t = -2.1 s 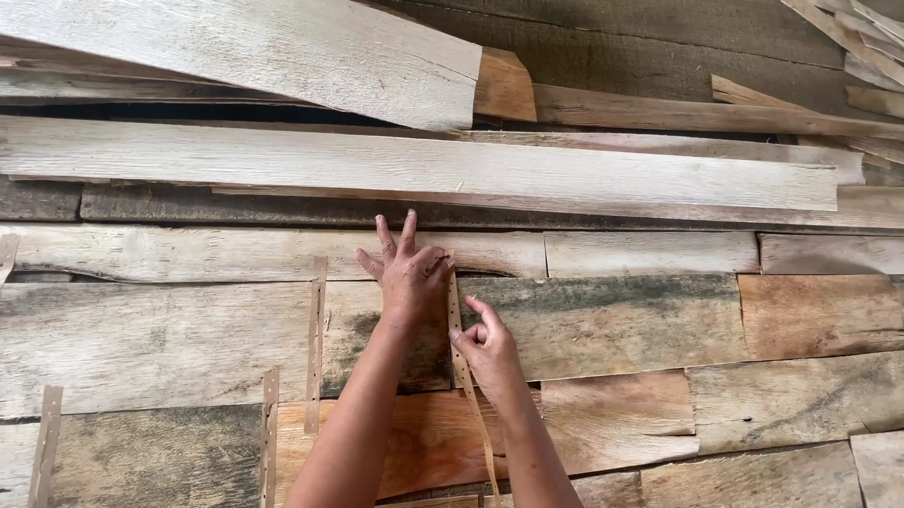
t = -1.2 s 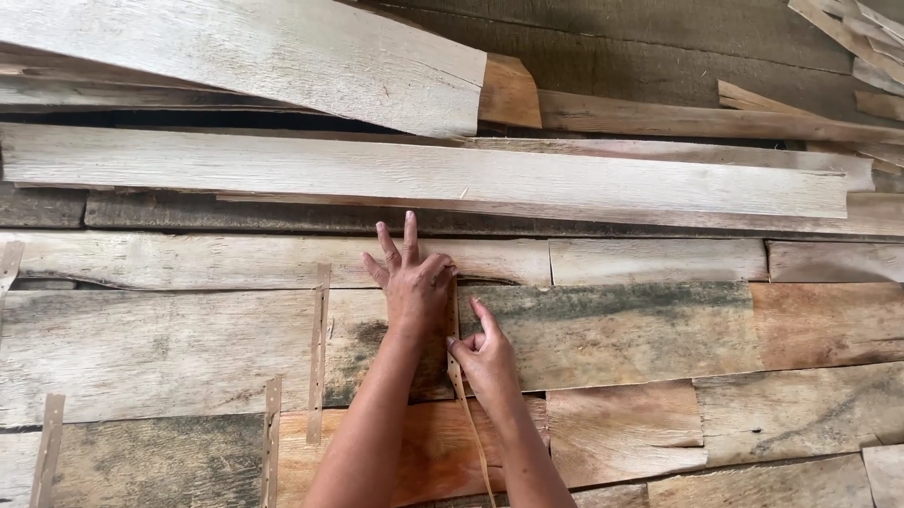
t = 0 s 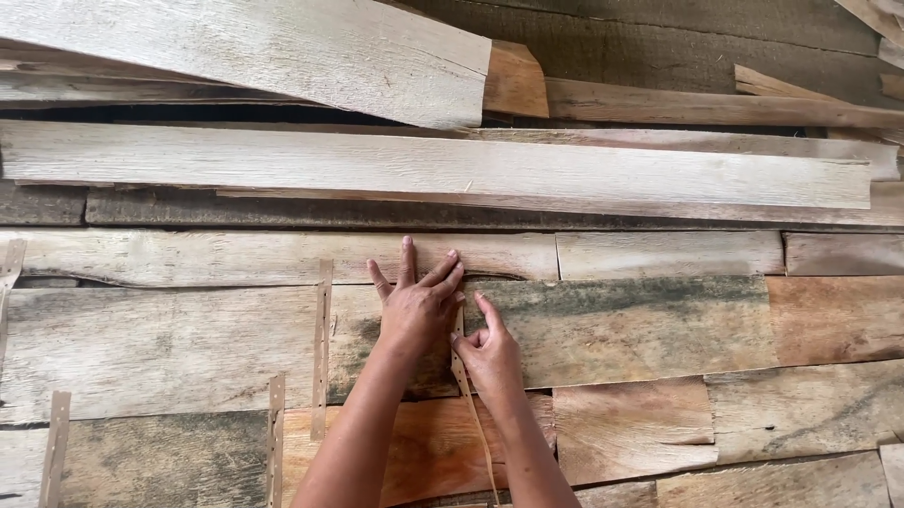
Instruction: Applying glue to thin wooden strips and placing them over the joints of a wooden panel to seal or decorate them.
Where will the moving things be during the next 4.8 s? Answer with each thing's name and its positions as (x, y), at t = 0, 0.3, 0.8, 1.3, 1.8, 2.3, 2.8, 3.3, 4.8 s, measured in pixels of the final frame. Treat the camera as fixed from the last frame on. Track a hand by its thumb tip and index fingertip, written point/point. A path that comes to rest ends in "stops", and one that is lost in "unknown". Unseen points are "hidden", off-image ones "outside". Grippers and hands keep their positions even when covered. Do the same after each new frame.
left hand: (461, 301)/(462, 268) (464, 307)/(463, 269) (466, 304)/(462, 265) (464, 304)/(463, 262) (461, 314)/(457, 287) (465, 341)/(458, 275) (465, 359)/(460, 311) (465, 375)/(471, 337) (483, 419)/(468, 338)
right hand: (457, 338)/(479, 297) (455, 337)/(475, 305) (461, 378)/(478, 351) (462, 401)/(483, 361) (461, 402)/(482, 362) (463, 403)/(484, 363) (463, 402)/(484, 362) (464, 400)/(483, 362) (472, 427)/(483, 407)

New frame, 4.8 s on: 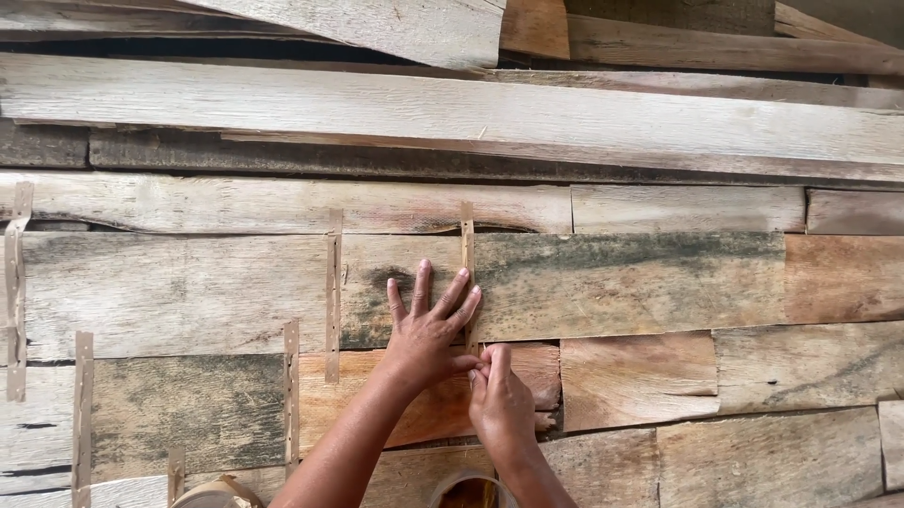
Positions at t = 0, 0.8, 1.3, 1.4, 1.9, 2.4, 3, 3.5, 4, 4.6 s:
perforated brown tape strip: hidden hidden (519, 425) (514, 428) (518, 431) (518, 418) (516, 433) (519, 416) (518, 404) (514, 395)
left hand: (487, 368)/(477, 289) (478, 376)/(475, 289) (479, 364)/(477, 294) (483, 359)/(479, 281) (487, 368)/(479, 285) (477, 374)/(464, 279) (474, 329)/(473, 290) (474, 324)/(471, 286) stops
right hand: (476, 374)/(488, 356) (436, 391)/(437, 384) (469, 268)/(515, 232) (463, 264)/(512, 228) (460, 238)/(514, 203) (469, 314)/(506, 258) (470, 345)/(503, 294) (486, 321)/(521, 293) (460, 235)/(500, 219) (464, 191)/(504, 192)

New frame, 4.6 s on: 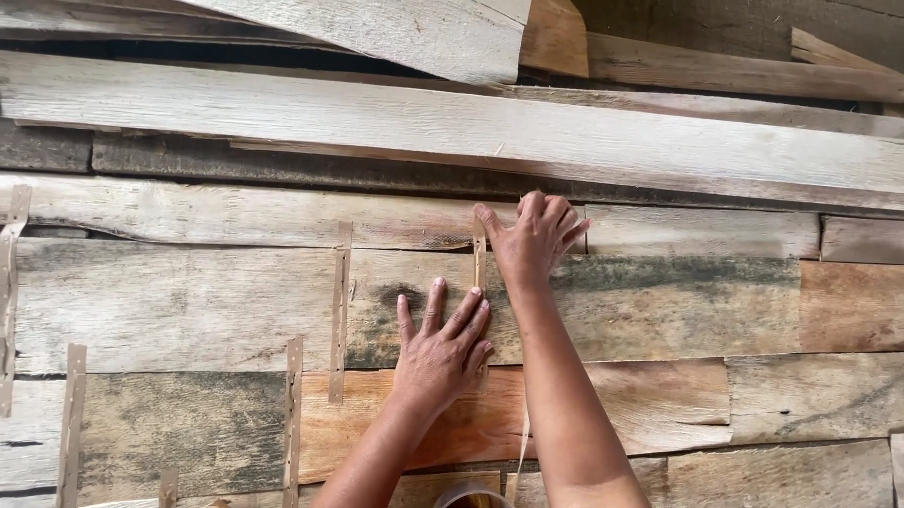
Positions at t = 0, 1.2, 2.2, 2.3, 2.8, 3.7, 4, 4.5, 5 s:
perforated brown tape strip: (525, 428) (509, 461) outside outside outside outside outside outside outside
left hand: (485, 345)/(486, 306) (483, 349)/(480, 309) outside/(609, 473) outside outside outside outside outside outside
right hand: (477, 211)/(520, 214) (475, 353)/(513, 333) outside outside outside outside outside outside outside

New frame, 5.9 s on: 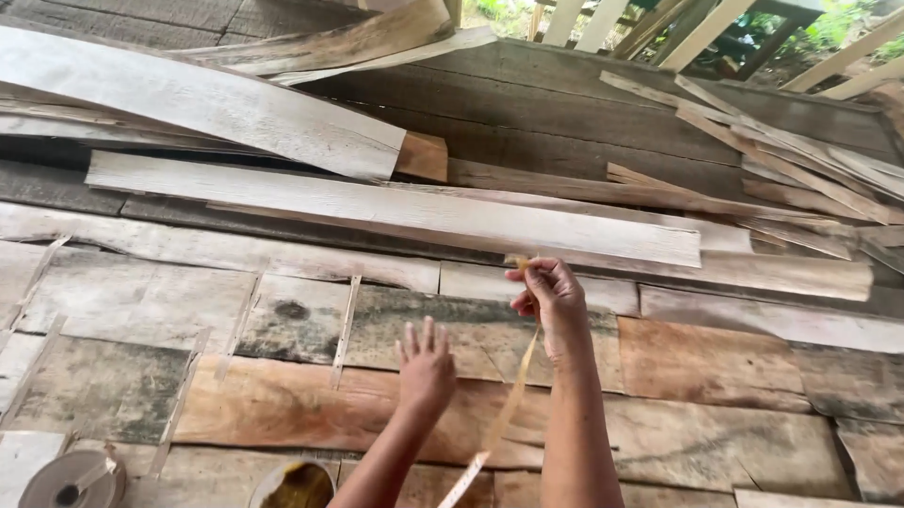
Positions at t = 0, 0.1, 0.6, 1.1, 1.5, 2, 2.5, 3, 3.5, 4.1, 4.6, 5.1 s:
perforated brown tape strip: (516, 392) (509, 372) (455, 271) (451, 280) (452, 279) (452, 279) (443, 288) (442, 283) (480, 330) (481, 329) (484, 341) (508, 330)
left hand: (445, 358)/(441, 324) (430, 341)/(423, 314) (420, 310)/(410, 302) (417, 312)/(400, 296) (390, 303)/(392, 287) (389, 299)/(390, 284) (395, 300)/(400, 289) (417, 296)/(409, 263) (425, 306)/(438, 287) (445, 304)/(440, 281) (449, 302)/(441, 279) (443, 291)/(436, 273)
right hand: (531, 273)/(528, 267) (514, 264)/(514, 266) (450, 280)/(453, 280) (443, 287)/(447, 280) (445, 282)/(449, 281) (447, 282)/(450, 282) (440, 292)/(443, 292) (447, 290)/(452, 295) (448, 285)/(454, 287) (448, 285)/(462, 285) (455, 282)/(461, 287) (459, 273)/(482, 265)

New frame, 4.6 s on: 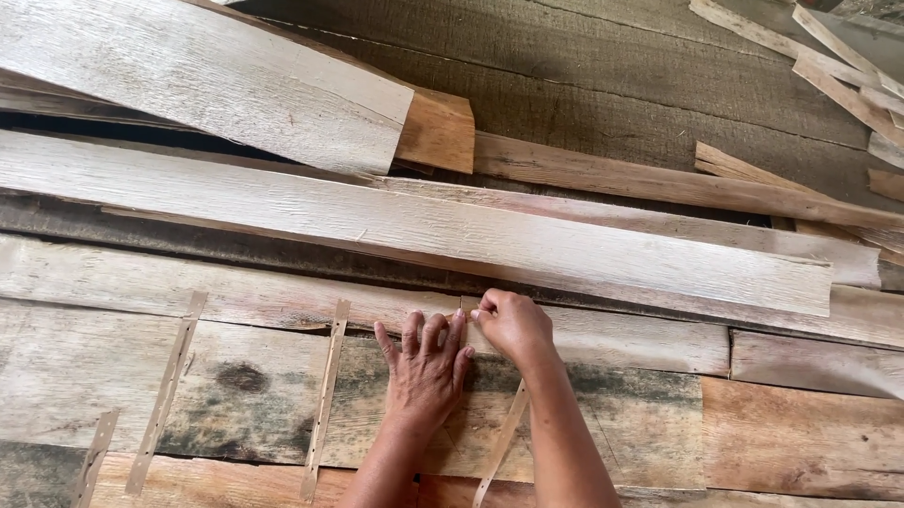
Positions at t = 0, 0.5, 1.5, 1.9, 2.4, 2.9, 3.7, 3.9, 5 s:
perforated brown tape strip: (514, 409) (549, 396) (454, 340) (451, 337) (491, 436) (490, 417) (504, 415) (504, 417) (496, 425)
left hand: (467, 350)/(457, 312) (462, 345)/(451, 309) (450, 353)/(417, 290) (455, 360)/(425, 293) (442, 345)/(419, 291) (442, 344)/(405, 290) (471, 348)/(470, 315) (472, 350)/(474, 319) (462, 339)/(465, 315)
right hand: (476, 315)/(484, 323) (482, 305)/(515, 295) (470, 316)/(450, 320) (474, 300)/(483, 272) (447, 355)/(447, 329) (462, 335)/(467, 339) (481, 337)/(480, 351) (485, 333)/(487, 347) (505, 332)/(507, 329)

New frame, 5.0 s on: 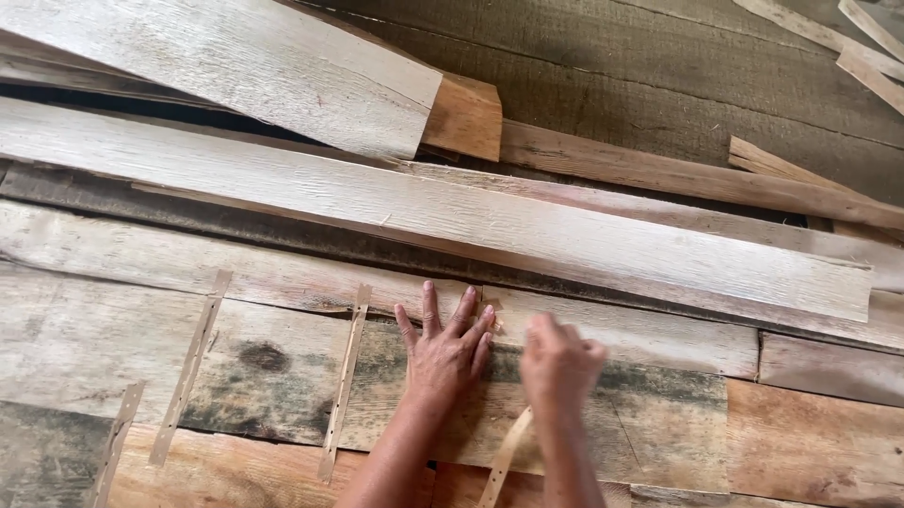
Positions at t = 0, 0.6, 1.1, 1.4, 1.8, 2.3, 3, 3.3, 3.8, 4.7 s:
perforated brown tape strip: (520, 426) (562, 398) (555, 399) (534, 441) outside outside outside outside outside outside
left hand: (489, 337)/(492, 313) (484, 332)/(481, 301) (476, 326)/(469, 296) (486, 328)/(476, 298) (611, 489)/(585, 375) outside outside outside outside outside/(528, 477)
right hand: (532, 333)/(534, 329) (487, 314)/(526, 307) (500, 306)/(526, 310) (549, 322)/(548, 321) (624, 496)/(630, 497) outside outside outside outside outside

